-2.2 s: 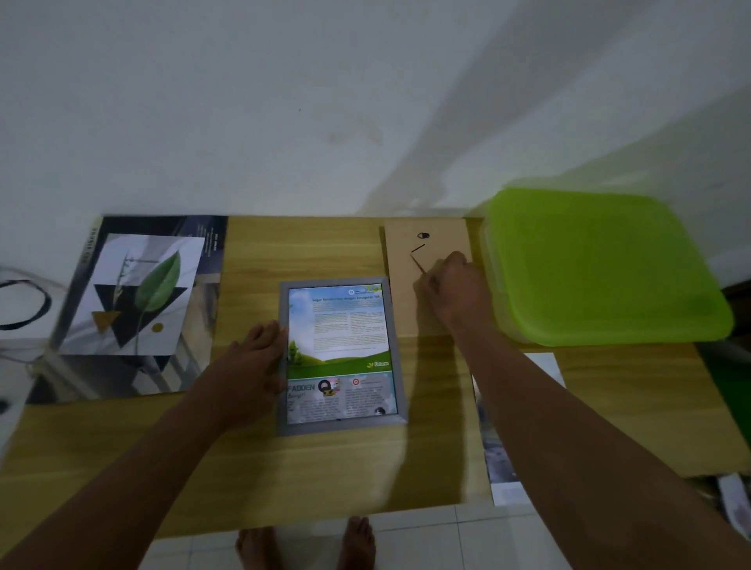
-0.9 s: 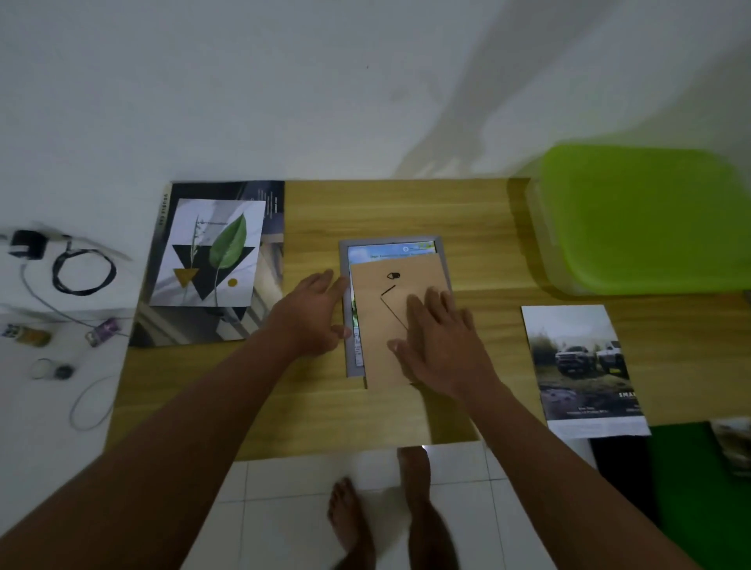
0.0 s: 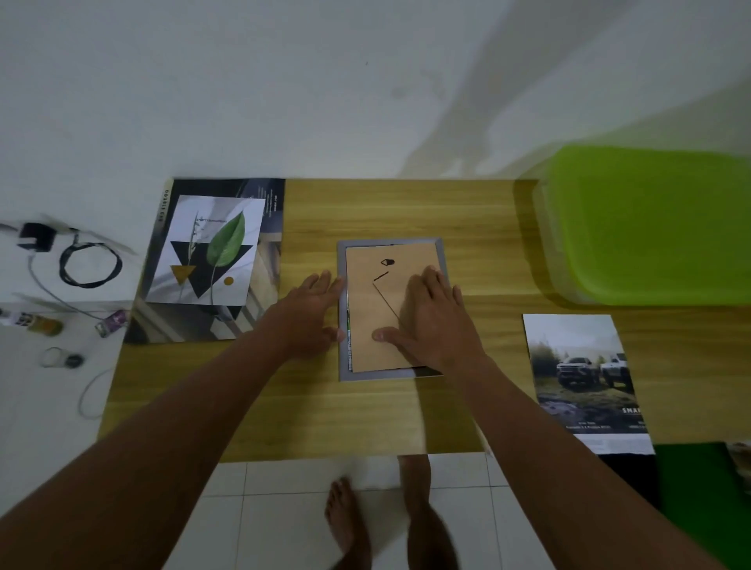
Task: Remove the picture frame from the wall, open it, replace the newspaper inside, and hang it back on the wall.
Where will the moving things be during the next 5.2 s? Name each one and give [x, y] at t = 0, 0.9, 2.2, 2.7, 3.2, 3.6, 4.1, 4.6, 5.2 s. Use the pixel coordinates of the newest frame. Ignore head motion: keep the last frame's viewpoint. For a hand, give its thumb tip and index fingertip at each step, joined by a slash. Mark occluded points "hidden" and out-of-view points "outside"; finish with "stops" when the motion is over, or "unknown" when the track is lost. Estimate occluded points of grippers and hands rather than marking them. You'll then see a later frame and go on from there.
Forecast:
left hand: [344, 329]/[340, 269] [343, 328]/[339, 269] [345, 325]/[342, 270] [353, 345]/[343, 268] stops
right hand: [376, 329]/[417, 280] [392, 299]/[411, 282] [390, 321]/[404, 286] [394, 318]/[413, 277] [349, 299]/[398, 254] [348, 303]/[395, 256] [374, 291]/[399, 251] [394, 282]/[395, 238] [397, 281]/[395, 245]

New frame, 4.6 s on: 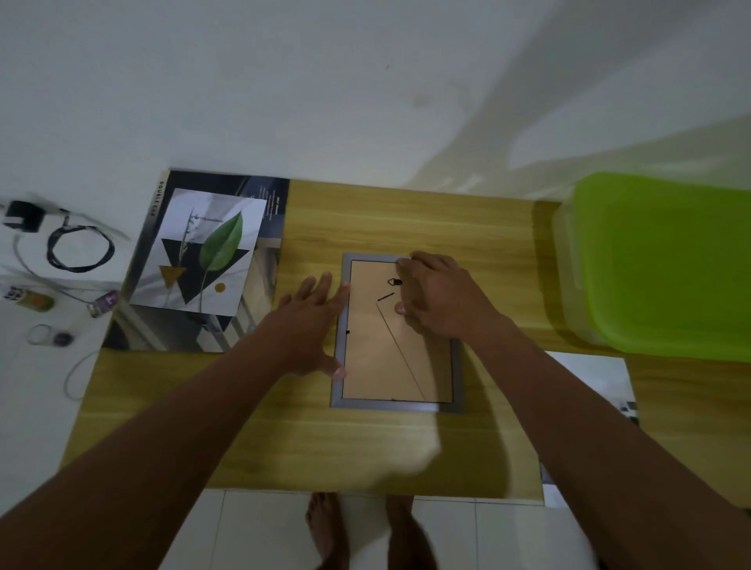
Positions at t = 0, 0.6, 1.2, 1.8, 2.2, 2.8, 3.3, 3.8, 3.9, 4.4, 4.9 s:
left hand: [342, 372]/[346, 276] [344, 372]/[346, 276] [344, 372]/[346, 279] [343, 373]/[346, 278] [344, 373]/[347, 279] [344, 374]/[347, 279] [344, 375]/[346, 279] [343, 374]/[346, 280] [344, 374]/[347, 279] [359, 354]/[339, 299] [354, 347]/[351, 302]
right hand: [397, 305]/[401, 257] [400, 304]/[402, 264] [409, 337]/[450, 312] [413, 353]/[446, 338] [409, 359]/[445, 347] [410, 362]/[450, 334] [392, 398]/[431, 331] [389, 397]/[426, 339] [391, 396]/[427, 339] [416, 365]/[453, 323] [416, 367]/[445, 338]

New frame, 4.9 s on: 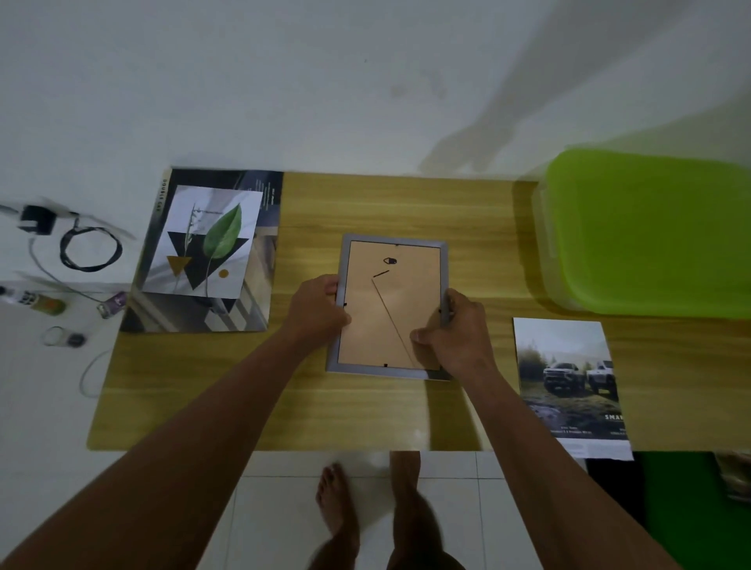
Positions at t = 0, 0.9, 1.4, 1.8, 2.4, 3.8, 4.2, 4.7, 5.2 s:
small white picture frame: [391, 306] [393, 271] [451, 279] [498, 276] hidden hidden hidden hidden hidden
small brown backing board with stand: [391, 306] [394, 272] hidden hidden hidden hidden hidden hidden hidden
left hand: [348, 320]/[344, 281] [354, 290]/[347, 220] [492, 355]/[519, 260] [402, 292]/[354, 159] unknown
right hand: [406, 336]/[432, 309] [404, 277]/[419, 251] [488, 248]/[455, 240] [616, 264]/[743, 101] unknown

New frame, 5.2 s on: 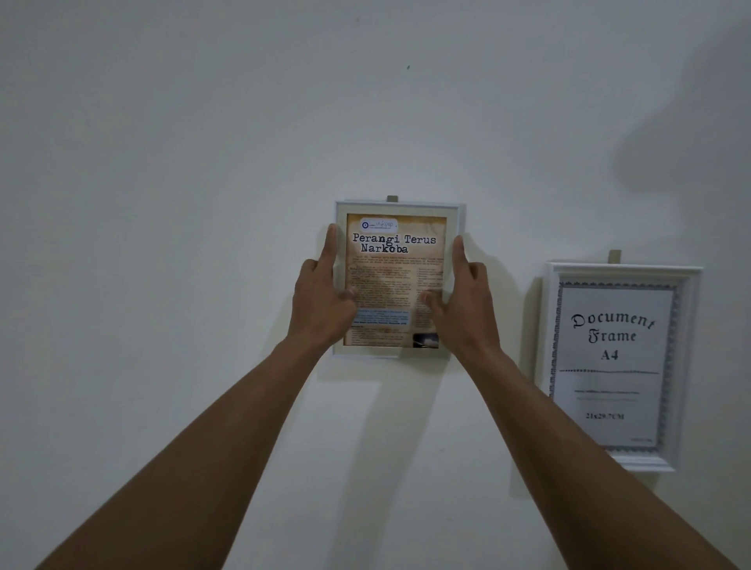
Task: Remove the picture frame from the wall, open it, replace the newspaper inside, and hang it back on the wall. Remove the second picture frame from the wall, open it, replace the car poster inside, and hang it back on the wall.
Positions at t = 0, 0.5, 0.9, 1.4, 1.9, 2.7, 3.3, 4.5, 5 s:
large white A4 document frame: [614, 363] [614, 363] [614, 363] [614, 363] [614, 363] [614, 363] [608, 365] [623, 520] outside
left hand: [354, 287]/[327, 223] [355, 289]/[329, 225] [359, 291]/[327, 233] [365, 295]/[328, 233] [360, 291]/[328, 234] [421, 303]/[415, 259] [571, 381]/[552, 332] [572, 538]/[535, 439] outside
right hand: [430, 290]/[465, 234] [427, 286]/[460, 241] [419, 298]/[458, 247] [423, 297]/[463, 246] [427, 297]/[467, 246] [487, 298]/[515, 249] [680, 375]/[716, 325] outside outside

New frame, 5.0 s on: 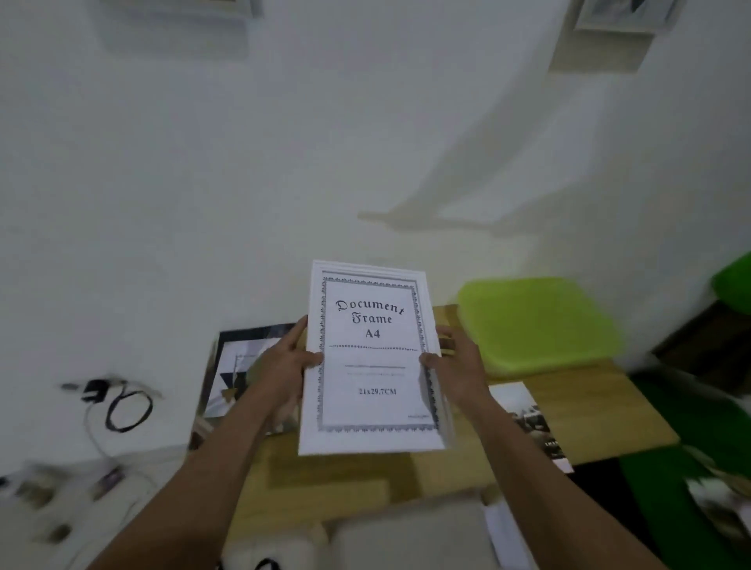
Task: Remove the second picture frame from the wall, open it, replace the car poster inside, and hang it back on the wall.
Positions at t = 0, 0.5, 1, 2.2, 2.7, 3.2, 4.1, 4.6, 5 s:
large white A4 document frame: [373, 357] [375, 389] [383, 385] [385, 418] stops
large brown backing board with barcode sticker: hidden hidden [381, 386] [385, 417] stops
left hand: [322, 360]/[319, 317] [367, 378]/[354, 332] [357, 390]/[357, 348] [354, 430]/[331, 392] [336, 419]/[330, 391] [334, 425]/[333, 383] [337, 426]/[333, 385] stops
right hand: [424, 361]/[432, 336] [380, 335]/[382, 318] [407, 349]/[406, 311] [410, 411]/[418, 386] [379, 369]/[376, 358] [376, 358]/[370, 362] [380, 362]/[379, 358] [378, 370]/[379, 358] [401, 387]/[421, 372]

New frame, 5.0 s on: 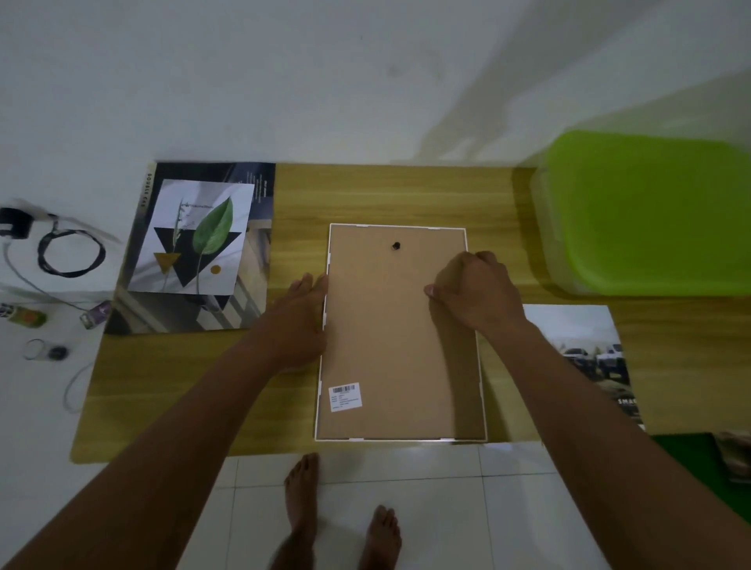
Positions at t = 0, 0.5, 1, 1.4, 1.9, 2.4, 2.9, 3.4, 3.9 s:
left hand: [324, 334]/[324, 269] [324, 332]/[326, 270] [325, 334]/[323, 270] [327, 331]/[323, 262] [326, 330]/[324, 260] [324, 327]/[329, 261] [367, 302]/[330, 257] [366, 302]/[337, 249] [360, 301]/[328, 256]
right hand: [425, 289]/[457, 270] [415, 286]/[455, 263] [419, 273]/[430, 238] [394, 247]/[390, 242] [402, 241]/[401, 238] [408, 244]/[406, 242] [417, 244]/[409, 236] [421, 243]/[410, 234] [409, 242]/[415, 223]

